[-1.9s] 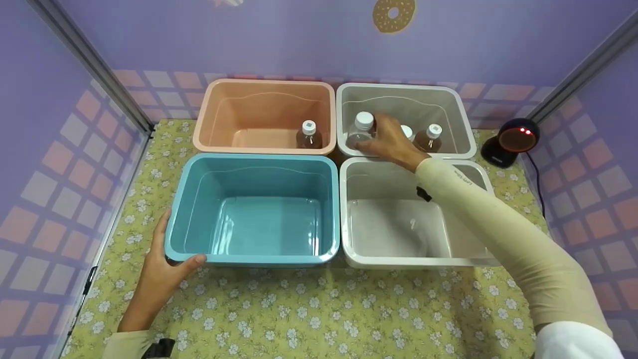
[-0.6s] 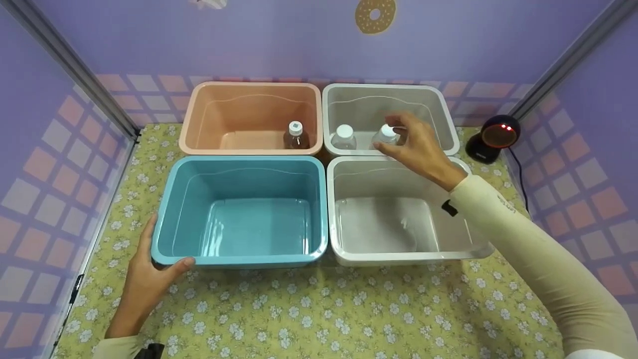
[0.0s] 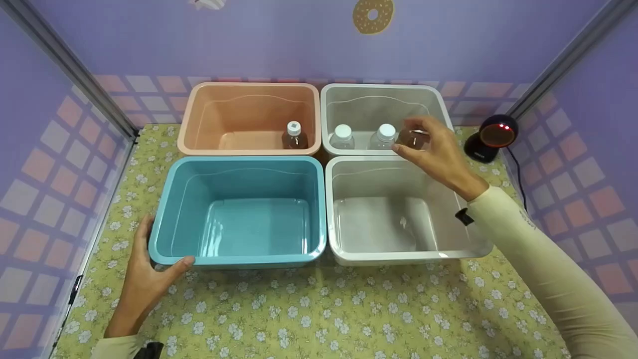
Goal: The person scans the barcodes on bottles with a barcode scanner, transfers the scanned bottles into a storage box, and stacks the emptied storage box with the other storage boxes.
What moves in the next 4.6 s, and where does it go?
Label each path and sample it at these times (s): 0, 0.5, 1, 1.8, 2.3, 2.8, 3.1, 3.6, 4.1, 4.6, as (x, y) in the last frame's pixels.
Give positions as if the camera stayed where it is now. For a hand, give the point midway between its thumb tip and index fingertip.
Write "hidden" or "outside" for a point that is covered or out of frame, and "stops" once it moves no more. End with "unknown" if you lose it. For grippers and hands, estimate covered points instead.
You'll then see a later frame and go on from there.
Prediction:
empty white storage box: (404, 210) (404, 210) (404, 210) (404, 210) (404, 210) (404, 210) (404, 210) (404, 210) (416, 211) (427, 210)
left hand: (166, 231) (175, 219) (205, 210) (274, 210) (302, 213) (319, 216) (328, 218) (334, 220) (343, 214) (366, 211)
right hand: (394, 133) (412, 140) (428, 149) (453, 165) (463, 184) (467, 196) (469, 205) (477, 210) (488, 209) (497, 209)

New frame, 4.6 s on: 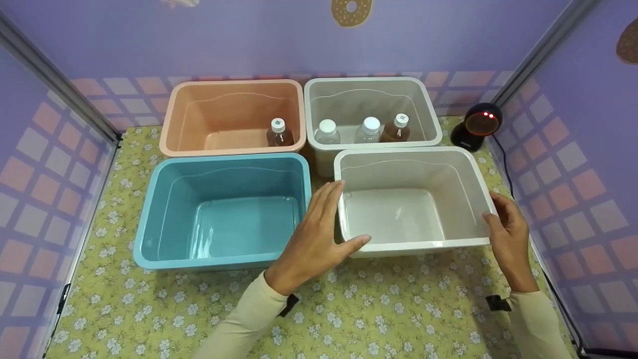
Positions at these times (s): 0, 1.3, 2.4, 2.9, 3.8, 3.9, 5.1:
left hand: (352, 206) (355, 217) (348, 221) (347, 220) (349, 225) (348, 224) (333, 208)
right hand: (482, 197) (484, 197) (485, 201) (484, 213) (497, 223) (502, 225) (504, 214)

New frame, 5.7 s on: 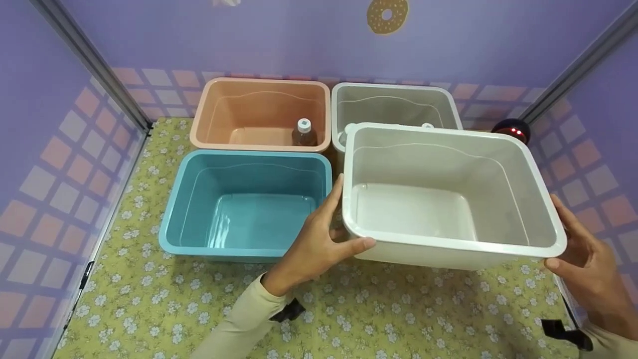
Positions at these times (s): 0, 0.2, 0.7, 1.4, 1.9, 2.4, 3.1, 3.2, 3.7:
empty white storage box: (448, 194) (448, 192) (450, 184) (440, 177) (433, 171) (411, 169) (384, 167) (379, 166) (358, 164)
left hand: (353, 200) (352, 198) (347, 189) (334, 183) (325, 178) (302, 175) (276, 174) (273, 175) (248, 176)
right hand: (539, 224) (541, 223) (549, 219) (545, 213) (541, 206) (520, 203) (493, 198) (489, 197) (465, 194)

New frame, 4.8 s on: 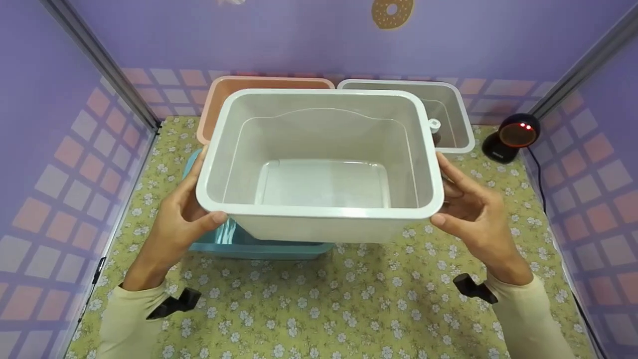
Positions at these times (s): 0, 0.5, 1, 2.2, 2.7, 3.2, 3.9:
empty white storage box: (321, 160) (301, 159) (281, 160) (247, 160) (239, 164) (237, 169) (240, 174)
left hand: (214, 175) (193, 176) (172, 179) (138, 186) (135, 190) (139, 194) (148, 203)
right hand: (427, 182) (406, 182) (388, 183) (354, 183) (342, 186) (335, 190) (334, 195)

